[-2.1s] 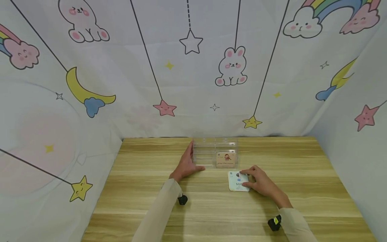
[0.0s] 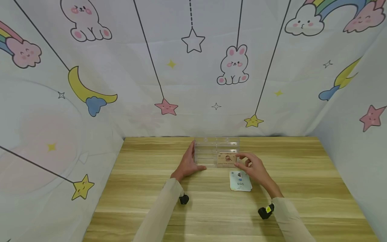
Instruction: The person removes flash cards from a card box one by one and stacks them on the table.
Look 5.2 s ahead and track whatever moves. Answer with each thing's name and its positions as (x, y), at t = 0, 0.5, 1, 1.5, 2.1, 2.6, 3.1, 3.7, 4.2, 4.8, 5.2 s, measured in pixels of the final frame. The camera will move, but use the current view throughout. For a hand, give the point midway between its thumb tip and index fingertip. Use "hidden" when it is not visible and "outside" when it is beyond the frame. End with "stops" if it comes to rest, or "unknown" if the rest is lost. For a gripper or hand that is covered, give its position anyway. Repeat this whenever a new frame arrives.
peach flash card with red figure: (227, 159) (227, 159) (226, 159) (232, 160) (238, 166) (240, 174) (240, 177) stops
right hand: (231, 159) (230, 160) (227, 159) (231, 156) (236, 161) (239, 167) (238, 172) (238, 174) (238, 175) (237, 175) (237, 172)

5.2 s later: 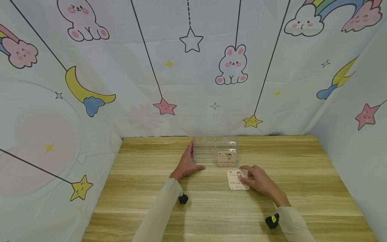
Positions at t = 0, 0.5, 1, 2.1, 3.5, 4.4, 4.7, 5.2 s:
peach flash card with green figure: (226, 159) (226, 159) (227, 159) (226, 158) (227, 158) (235, 167) (238, 173) (238, 176)
right hand: (236, 172) (234, 161) (231, 158) (229, 158) (226, 156) (234, 162) (236, 167) (237, 170)

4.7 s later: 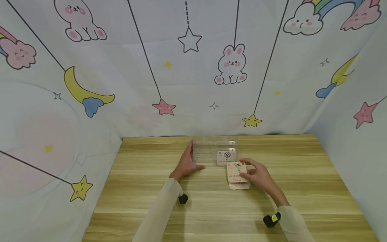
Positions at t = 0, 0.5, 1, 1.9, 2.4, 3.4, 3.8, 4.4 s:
right hand: (235, 166) (236, 169) (236, 172) (236, 174) (236, 171) (230, 157) stops

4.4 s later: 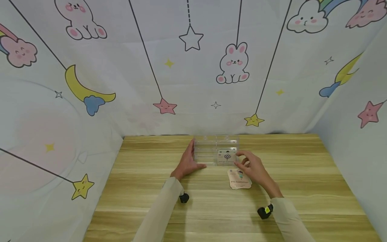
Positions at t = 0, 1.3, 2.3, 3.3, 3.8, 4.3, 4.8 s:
hot air balloon flash card: (227, 157) (230, 157) (240, 171) (239, 176) stops
right hand: (231, 158) (230, 155) (238, 164) (237, 170) (236, 171) (236, 171) (237, 163)

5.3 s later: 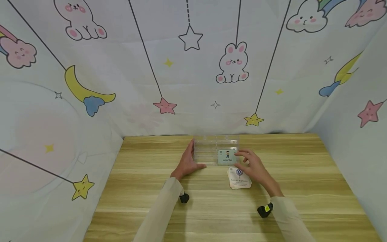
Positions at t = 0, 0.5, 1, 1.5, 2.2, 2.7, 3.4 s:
light blue uncle flash card: (227, 157) (226, 158) (226, 157) (233, 156) (238, 167) (240, 175) (239, 176)
right hand: (231, 159) (226, 159) (226, 157) (231, 154) (236, 162) (237, 168) (237, 171)

